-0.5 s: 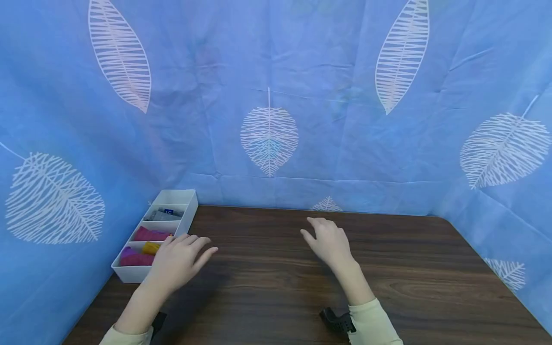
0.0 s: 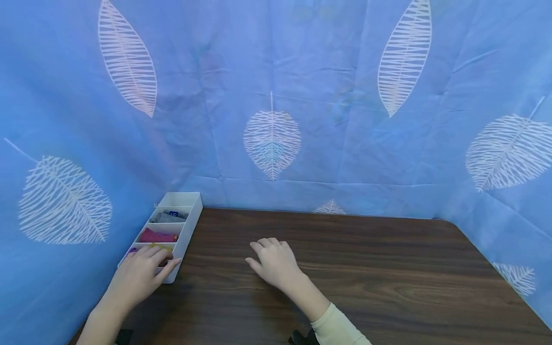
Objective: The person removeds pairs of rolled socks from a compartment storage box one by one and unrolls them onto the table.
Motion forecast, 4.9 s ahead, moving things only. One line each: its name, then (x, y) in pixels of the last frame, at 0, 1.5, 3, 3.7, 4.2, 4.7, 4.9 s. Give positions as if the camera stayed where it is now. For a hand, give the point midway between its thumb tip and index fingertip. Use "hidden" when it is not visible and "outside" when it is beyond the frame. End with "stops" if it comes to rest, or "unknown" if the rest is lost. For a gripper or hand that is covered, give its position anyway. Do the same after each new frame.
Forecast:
magenta sock with yellow cuff: (135, 251) (155, 255) (154, 253) (148, 248) (152, 236) (159, 236) (169, 238)
magenta sock with yellow cuff: (135, 251) (155, 255) (154, 253) (148, 248) (152, 236) (159, 236) (169, 238)
left hand: (182, 262) (165, 269) stops
right hand: (255, 251) (174, 251) (168, 260) (168, 252) (175, 232) (184, 234) (194, 241)

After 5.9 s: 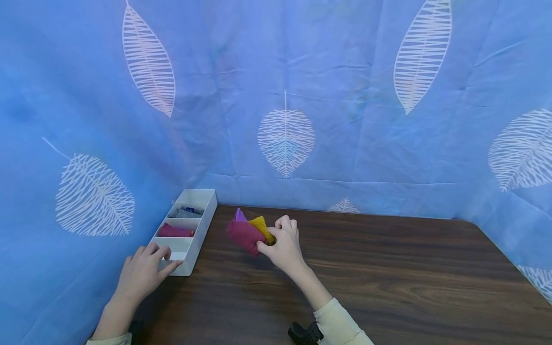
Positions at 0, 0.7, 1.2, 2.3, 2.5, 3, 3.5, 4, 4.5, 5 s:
magenta sock with yellow cuff: (248, 234) (288, 236) (298, 243) (300, 243) (299, 243) (299, 244) (299, 246) (300, 252) (296, 254) (295, 259)
magenta sock with yellow cuff: (248, 234) (288, 236) (298, 243) (300, 243) (299, 243) (299, 244) (299, 246) (300, 252) (296, 254) (295, 259)
left hand: (181, 263) (181, 263) (181, 263) (204, 236) (223, 228) (275, 231) (296, 242) (301, 241) (296, 249) (296, 258)
right hand: (266, 241) (306, 241) (317, 246) (314, 242) (311, 244) (312, 246) (312, 249) (317, 253) (314, 255) (314, 269)

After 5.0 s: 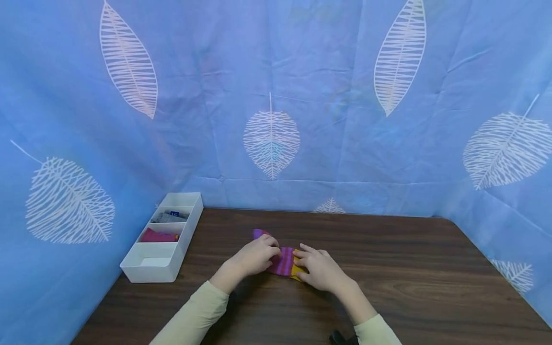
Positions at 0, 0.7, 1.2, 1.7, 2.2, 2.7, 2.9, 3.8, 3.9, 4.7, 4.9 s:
magenta sock with yellow cuff: (282, 261) (289, 270) (289, 266) (289, 262) (289, 259) (289, 259) (289, 259) (288, 258) (288, 258) (295, 250) (298, 249)
magenta sock with yellow cuff: (282, 261) (289, 270) (289, 266) (289, 262) (289, 259) (289, 259) (289, 259) (288, 258) (288, 258) (295, 250) (298, 249)
left hand: (283, 260) (292, 261) (293, 250) (288, 236) (285, 229) (288, 226) (286, 223) (282, 218) (281, 219) (271, 227) (268, 233)
right hand: (301, 270) (303, 295) (304, 303) (302, 304) (302, 306) (303, 307) (303, 310) (303, 313) (305, 312) (333, 293) (343, 284)

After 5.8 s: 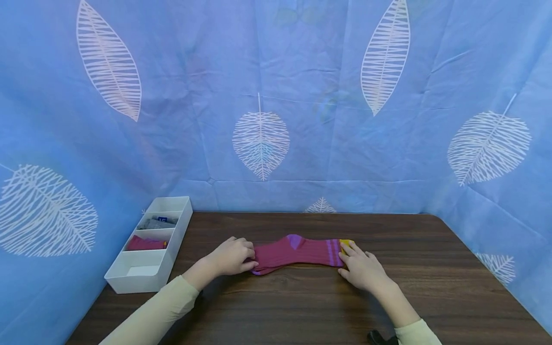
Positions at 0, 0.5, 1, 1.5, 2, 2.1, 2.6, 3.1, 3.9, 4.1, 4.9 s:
magenta sock with yellow cuff: (296, 252) (299, 261) (303, 265) (302, 270) (305, 274) (306, 274) (308, 275) (313, 275) (356, 273) (367, 272) (403, 270)
magenta sock with yellow cuff: (296, 254) (299, 263) (303, 267) (302, 270) (305, 274) (306, 274) (308, 275) (313, 275) (356, 273) (367, 273) (403, 270)
left hand: (261, 264) (269, 287) (284, 309) (305, 322) (310, 322) (307, 314) (301, 276) (314, 266) (354, 260) (366, 259) (403, 258)
right hand: (345, 264) (341, 269) (336, 263) (329, 253) (322, 268) (322, 273) (323, 300) (333, 306) (381, 305) (392, 308) (434, 303)

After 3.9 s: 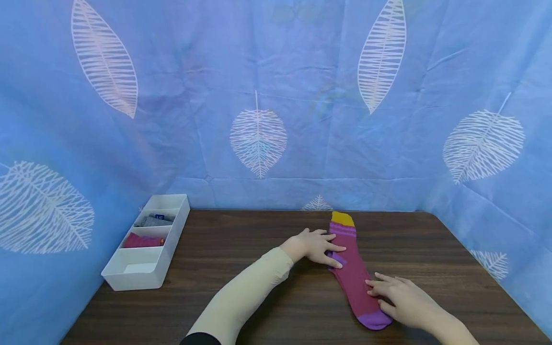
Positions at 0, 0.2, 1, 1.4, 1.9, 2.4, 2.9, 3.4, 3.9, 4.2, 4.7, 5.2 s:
magenta sock with yellow cuff: (352, 270) (364, 269) (399, 264) (421, 264) (433, 263) (434, 258) (438, 259) (441, 255) (435, 249) (433, 245) (415, 247) (391, 257)
magenta sock with yellow cuff: (352, 270) (364, 269) (399, 264) (421, 264) (433, 264) (434, 259) hidden hidden hidden hidden (425, 263) (425, 263)
left hand: (351, 257) (362, 256) (398, 255) (417, 255) (432, 254) (422, 240) (422, 238) (425, 233) (422, 227) (417, 222) (398, 219) (384, 225)
right hand: (377, 301) (388, 304) (429, 300) (451, 299) (471, 302) (479, 303) (478, 308) (473, 296) (465, 287) (462, 284) (439, 280) (423, 286)

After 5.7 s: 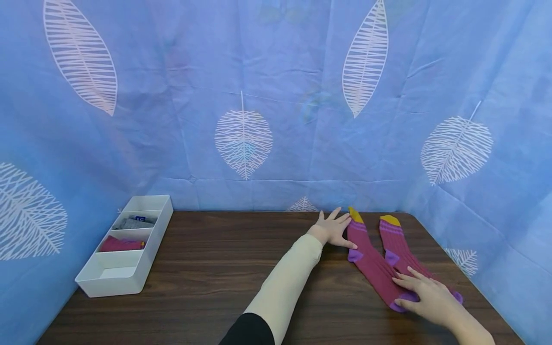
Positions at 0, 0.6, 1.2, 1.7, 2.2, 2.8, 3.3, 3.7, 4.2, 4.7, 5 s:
left hand: (361, 232) (361, 239) (359, 234) (337, 233) (308, 242) (269, 257) (228, 264) (197, 262) (161, 257) (145, 256) (148, 257)
right hand: (399, 291) (403, 300) (403, 290) (393, 269) (368, 260) (335, 256) (304, 258) (281, 259) (251, 260) (230, 262) (218, 264)

